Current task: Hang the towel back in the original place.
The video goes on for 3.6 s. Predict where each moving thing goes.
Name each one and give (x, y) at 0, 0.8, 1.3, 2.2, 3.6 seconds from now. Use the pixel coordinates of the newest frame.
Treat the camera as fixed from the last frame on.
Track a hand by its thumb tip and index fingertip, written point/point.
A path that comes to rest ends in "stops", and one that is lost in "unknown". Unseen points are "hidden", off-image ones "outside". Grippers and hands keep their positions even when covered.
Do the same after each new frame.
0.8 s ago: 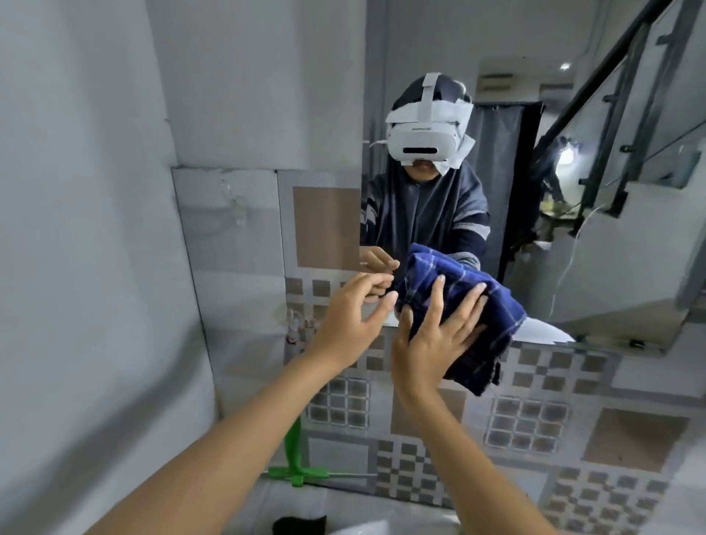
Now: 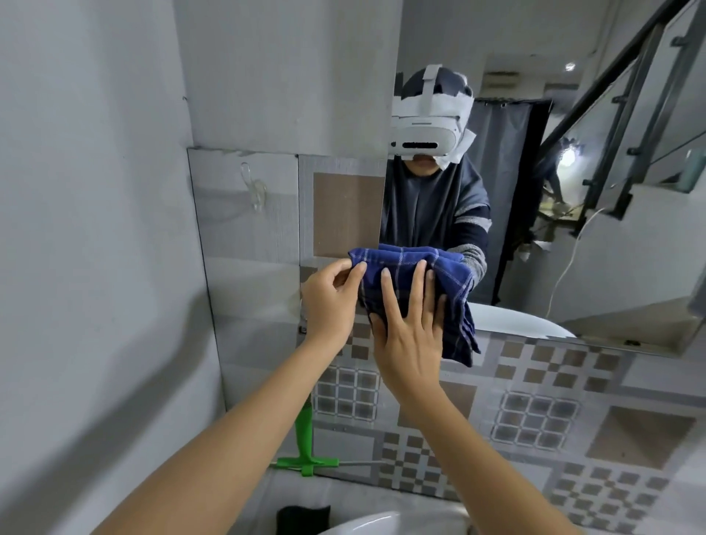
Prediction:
blue plaid towel: (414, 292) (327, 355) (302, 473) (238, 207) (247, 225)
left hand: (363, 260)/(364, 263) (332, 280)/(344, 256) (280, 368)/(288, 352) (194, 142)/(205, 140) (245, 199)/(242, 174)
right hand: (379, 311)/(392, 269) (361, 306)/(349, 261) (319, 376)/(323, 363) (281, 127)/(276, 128) (258, 196)/(262, 175)

